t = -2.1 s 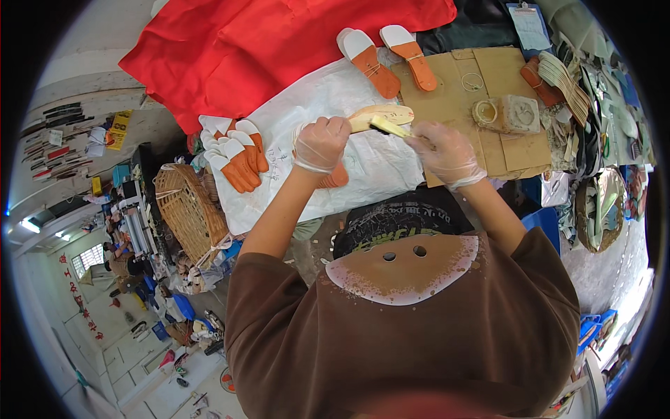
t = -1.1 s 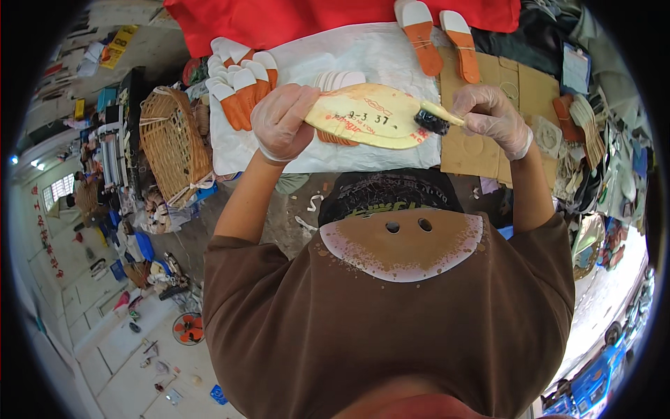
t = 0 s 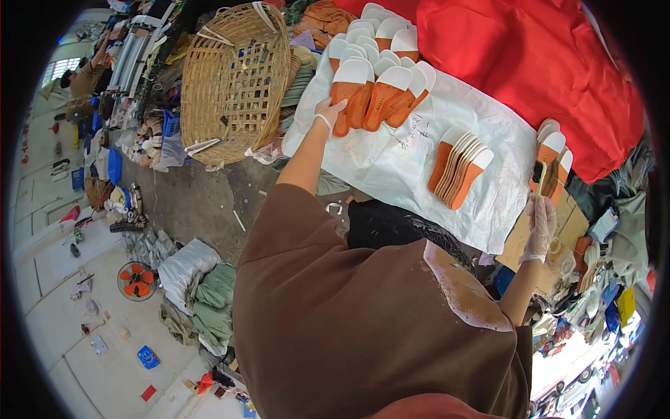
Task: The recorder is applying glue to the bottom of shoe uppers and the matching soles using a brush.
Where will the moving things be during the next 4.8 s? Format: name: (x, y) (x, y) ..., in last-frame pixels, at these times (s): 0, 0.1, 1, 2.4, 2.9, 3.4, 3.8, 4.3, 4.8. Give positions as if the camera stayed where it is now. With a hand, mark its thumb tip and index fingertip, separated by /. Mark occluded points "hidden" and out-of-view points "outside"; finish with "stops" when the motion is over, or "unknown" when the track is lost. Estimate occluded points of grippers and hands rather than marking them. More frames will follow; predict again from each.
glue brush with black bristles: (539, 180) (540, 181) (541, 204) (545, 242) (539, 243) (548, 255) (542, 253) (548, 245) (570, 241)
orange insole with white toe: (471, 177) (471, 177) (471, 177) (471, 177) (471, 177) (471, 177) (467, 188) (508, 207) (545, 257)
left hand: (346, 100)/(345, 99) (355, 97)/(352, 94) (353, 96)/(346, 91) (463, 161)/(476, 136) (470, 161)/(489, 139) (466, 156)/(479, 140) (475, 168)/(487, 158) (519, 181)/(516, 167) (577, 214)/(574, 211)
right hand: (538, 197)/(531, 197) (539, 199)/(532, 198) (539, 221)/(533, 219) (540, 247)/(540, 251) (537, 251)/(533, 249) (548, 263)/(542, 257) (543, 259)/(538, 257) (551, 256)/(543, 253) (569, 254)/(573, 250)

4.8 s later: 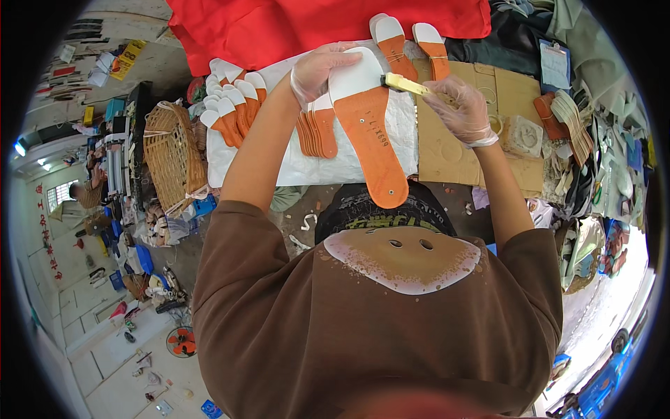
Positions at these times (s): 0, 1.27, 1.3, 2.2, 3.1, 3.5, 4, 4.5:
glue brush with black bristles: (406, 85) (456, 97) (457, 95) (414, 120) (411, 124) (453, 83) (460, 41) (427, 104)
orange insole with white toe: (367, 126) (390, 43) (395, 45) (378, 115) (404, 81) (392, 90) (422, 97) (414, 128)
left hand: (357, 54)/(368, 56) (379, 87)/(381, 68) (375, 80)/(379, 59) (350, 49)/(365, 51) (382, 98)/(370, 88) (380, 89)/(377, 83) (402, 112)/(384, 89) (411, 134)/(412, 133)
right hand: (426, 99)/(430, 91) (463, 121)/(458, 125) (465, 118)/(459, 122) (437, 127)/(438, 122) (432, 134)/(435, 133) (440, 111)/(446, 102) (438, 71)/(451, 68) (449, 107)/(457, 103)

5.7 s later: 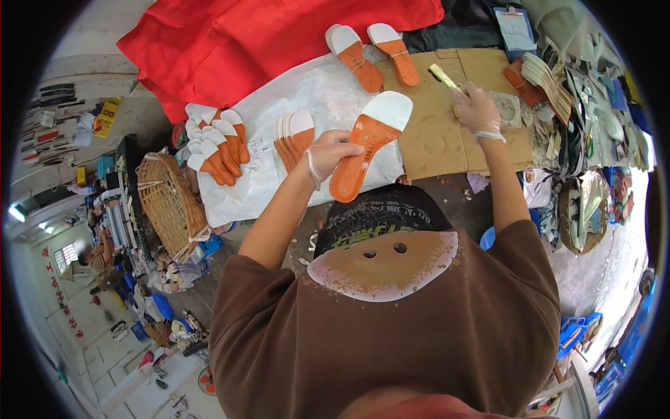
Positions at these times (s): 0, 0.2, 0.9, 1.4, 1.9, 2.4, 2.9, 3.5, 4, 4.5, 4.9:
glue brush with black bristles: (445, 80) (439, 89) (396, 123) (384, 118) (371, 124) (339, 117) (306, 128) (312, 134) (318, 142) (354, 137) (431, 139)
orange insole with white toe: (367, 141) (360, 138) (337, 124) (349, 146) (308, 121) (247, 158) (220, 162) (227, 155) (220, 156) stops
left hand: (361, 146)/(365, 145) (354, 146)/(358, 145) (319, 134)/(319, 130) (314, 133)/(323, 119) (287, 136)/(286, 127) (249, 171)/(246, 170) (228, 171)/(227, 171) (237, 163)/(237, 163) (224, 166)/(225, 167) (220, 172)/(209, 173) (309, 130)/(302, 107)
right hand: (454, 94)/(463, 93) (451, 103)/(457, 105) (411, 131)/(421, 133) (407, 131)/(414, 128) (390, 141)/(399, 136) (351, 122)/(364, 122) (313, 132)/(325, 132) (318, 141)/(330, 141) (325, 150)/(337, 149) (361, 148)/(374, 150) (436, 151)/(444, 158)

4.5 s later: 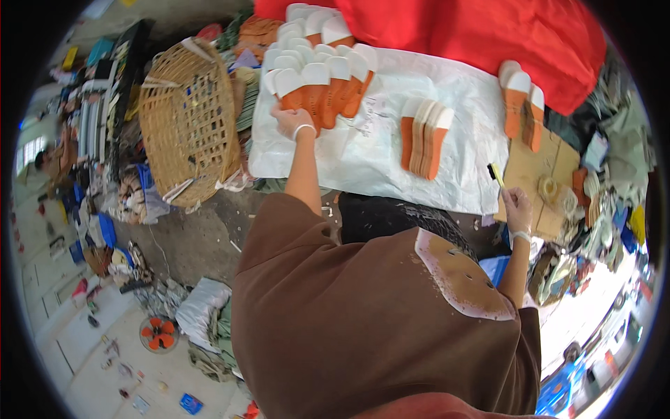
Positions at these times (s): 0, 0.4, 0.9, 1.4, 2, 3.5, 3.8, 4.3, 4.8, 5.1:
glue brush with black bristles: (498, 177) (528, 202) (543, 200) (537, 185) (550, 200) (555, 196) (556, 204) (563, 184) (560, 179) (545, 214)
orange insole with white toe: (438, 141) (438, 141) (441, 155) (464, 152) (540, 182) (583, 204) (587, 188) (566, 183) (555, 210) (550, 196)
left hand: (298, 112)/(282, 106) (445, 133)/(451, 107) (442, 125)/(447, 109) (452, 158)/(456, 143) (541, 152)/(536, 138) (562, 210)/(566, 198) (563, 198)/(568, 186) (560, 161)/(559, 149) (562, 159)/(559, 154) (550, 138)/(551, 137)
right hand: (504, 193)/(508, 197) (529, 214)/(528, 220) (542, 212)/(539, 217) (534, 194)/(530, 197) (554, 206)/(543, 206) (552, 209)/(552, 212) (553, 217)/(551, 217) (564, 201)/(558, 202) (562, 193)/(562, 190) (552, 222)/(554, 218)

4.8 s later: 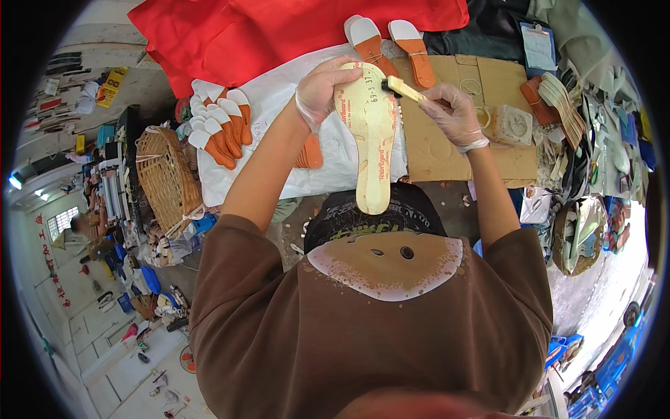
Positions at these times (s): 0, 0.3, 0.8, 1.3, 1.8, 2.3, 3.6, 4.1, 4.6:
glue brush with black bristles: (406, 90) (406, 143) (459, 103) (414, 138) (399, 86) (435, 41) (418, 116) (436, 83) (374, 116)
orange insole with white toe: (371, 131) (361, 118) (394, 96) (377, 90) (388, 115) (396, 120) (380, 132) (375, 134) (360, 106)
left hand: (358, 69)/(369, 66) (329, 63)/(343, 59) (371, 108)/(359, 90) (364, 106)/(351, 97) (377, 105)/(370, 103) (397, 132)/(394, 125) (379, 134)/(383, 133) (374, 140)/(377, 138) (337, 121)/(338, 117)
right hand: (420, 105)/(425, 102) (426, 148)/(430, 143) (456, 120)/(459, 126) (418, 150)/(423, 147) (389, 124)/(404, 100) (420, 75)/(433, 62) (439, 123)/(446, 118) (444, 104)/(452, 100) (394, 129)/(405, 132)

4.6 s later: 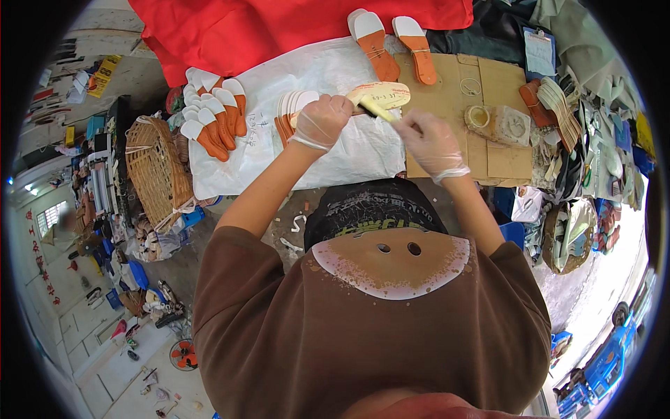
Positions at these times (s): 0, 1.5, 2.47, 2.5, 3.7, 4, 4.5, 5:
glue brush with black bristles: (379, 111) (412, 138) (354, 107) (344, 108) (278, 129) (275, 132) (295, 128) (388, 136)
orange insole with white toe: (364, 100) (348, 142) (221, 153) (217, 158) (205, 143) (207, 141) (197, 146) (197, 146)
left hand: (339, 114)/(341, 110) (319, 125)/(320, 108) (230, 161)/(222, 160) (227, 164)/(220, 163) (210, 143)/(211, 142) (213, 142)/(207, 143) (198, 144)/(190, 147) (317, 125)/(317, 113)
right hand: (399, 125)/(409, 128) (435, 149)/(440, 145) (367, 116)/(370, 112) (360, 117)/(363, 114) (284, 136)/(288, 131) (280, 138)/(284, 133) (302, 134)/(308, 130) (391, 150)/(402, 157)

